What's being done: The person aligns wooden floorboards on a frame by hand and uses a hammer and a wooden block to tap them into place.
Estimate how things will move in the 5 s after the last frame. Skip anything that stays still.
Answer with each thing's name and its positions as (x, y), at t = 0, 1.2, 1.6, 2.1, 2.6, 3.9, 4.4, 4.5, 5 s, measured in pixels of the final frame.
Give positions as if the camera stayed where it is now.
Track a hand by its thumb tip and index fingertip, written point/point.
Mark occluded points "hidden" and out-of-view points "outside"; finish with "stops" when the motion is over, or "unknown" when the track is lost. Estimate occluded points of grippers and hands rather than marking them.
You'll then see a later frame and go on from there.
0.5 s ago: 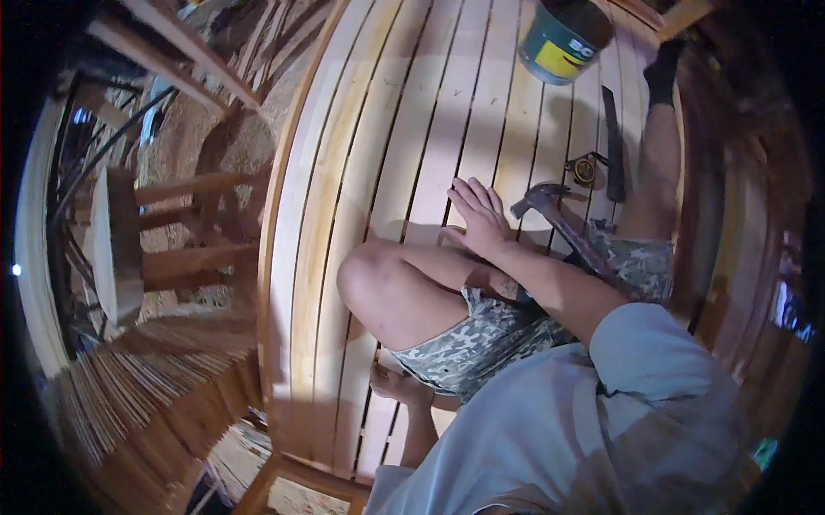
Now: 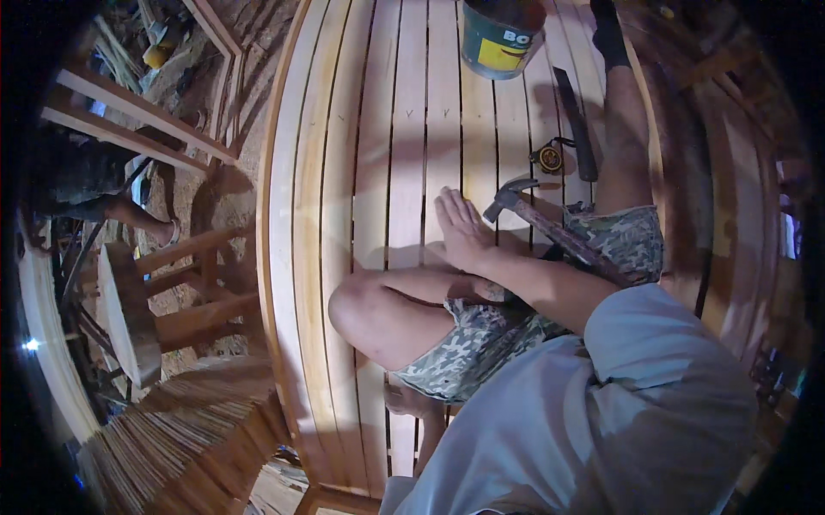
pale wooden floorboard: (373, 193) (373, 193) (365, 198) (366, 204) (368, 205) (372, 170) stops
cream wooden floorboard: (338, 193) (338, 193) (338, 193) (338, 193) (338, 193) (338, 193) (332, 226) (334, 222) (335, 217)
left hand: (410, 372)/(385, 382) (417, 376)/(399, 385) (430, 374)/(409, 379) (397, 382)/(369, 388) (397, 384)/(365, 390) (337, 363)/(324, 366) (339, 363)/(339, 374) (345, 364)/(342, 374) (364, 376)/(346, 376)
right hand: (433, 246)/(437, 203) (425, 243)/(411, 211) (406, 245)/(396, 228) (402, 247)/(402, 234) (402, 246)/(403, 235) (372, 232)/(363, 195) (368, 238)/(364, 189) stops

